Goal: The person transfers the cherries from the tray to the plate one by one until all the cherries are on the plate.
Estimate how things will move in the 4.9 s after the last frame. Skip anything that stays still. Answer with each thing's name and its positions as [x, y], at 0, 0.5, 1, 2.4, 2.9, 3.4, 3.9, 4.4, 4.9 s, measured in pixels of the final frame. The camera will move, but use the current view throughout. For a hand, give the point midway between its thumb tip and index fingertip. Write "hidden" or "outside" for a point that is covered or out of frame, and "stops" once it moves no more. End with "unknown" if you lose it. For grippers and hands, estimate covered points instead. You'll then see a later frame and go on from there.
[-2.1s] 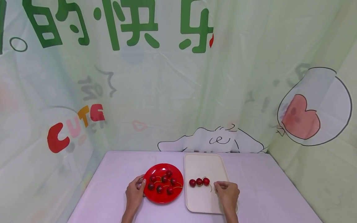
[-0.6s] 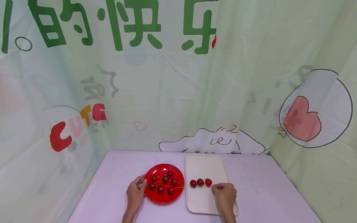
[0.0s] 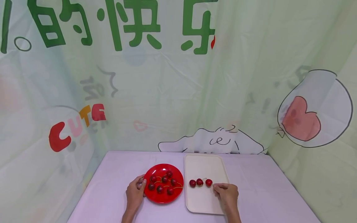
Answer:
bright red cherry: [209, 183] [209, 181] [207, 180] [198, 176] [193, 176] [188, 176] [184, 176] [180, 176] [178, 177]
right hand: [222, 186] [221, 184] [220, 183] [212, 179] [207, 179] [201, 180] [197, 179] [192, 178] [190, 177]

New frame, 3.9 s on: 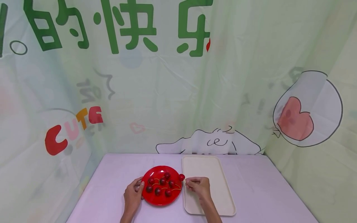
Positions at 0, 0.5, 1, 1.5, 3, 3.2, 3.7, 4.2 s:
right hand: [195, 180] [190, 179] [188, 178] [187, 178] [192, 178] [197, 176] [210, 172] [216, 175]

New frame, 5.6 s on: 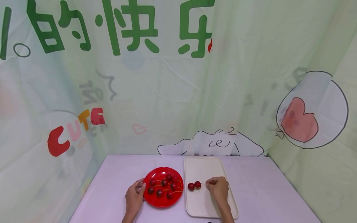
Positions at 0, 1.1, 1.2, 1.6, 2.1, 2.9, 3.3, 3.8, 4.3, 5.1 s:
dark red cherry: [197, 185] [198, 181] [198, 181] [198, 180] [199, 180] [200, 175] [198, 175] [197, 172] [191, 173] [184, 176]
right hand: [216, 183] [216, 183] [216, 183] [215, 182] [214, 182] [214, 177] [214, 176] [212, 174] [207, 174] [200, 176]

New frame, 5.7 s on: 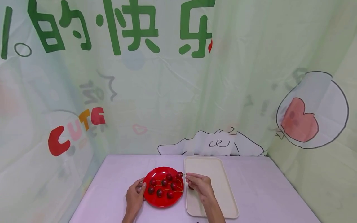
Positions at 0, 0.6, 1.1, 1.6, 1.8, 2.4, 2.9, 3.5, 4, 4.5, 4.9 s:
dark red cherry: [180, 175] [175, 176] [171, 175] [168, 172] [166, 172] [164, 174] stops
right hand: [195, 175] [190, 175] [186, 173] [182, 171] [181, 171] [178, 171] [176, 173] [177, 174] [179, 173] [188, 172] [197, 172]

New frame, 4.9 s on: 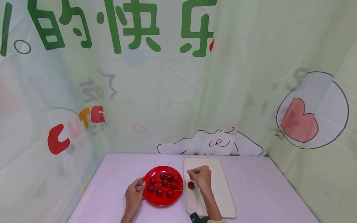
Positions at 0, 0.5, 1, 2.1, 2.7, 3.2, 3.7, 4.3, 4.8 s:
right hand: [197, 171] [205, 173] [210, 176] [208, 184] [208, 182] [207, 182] [207, 181] [205, 180] [204, 179]

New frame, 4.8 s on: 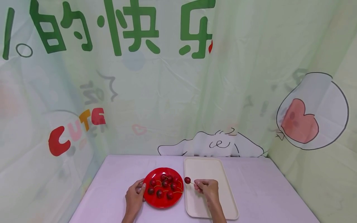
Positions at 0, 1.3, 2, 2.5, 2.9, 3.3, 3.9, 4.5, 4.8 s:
dark red cherry: [187, 180] [181, 179] [179, 177] [175, 175] [172, 174] [169, 173] [163, 174] stops
right hand: [204, 181] [197, 179] [195, 177] [191, 175] [188, 172] [184, 171] [178, 171] [174, 171] [173, 171]

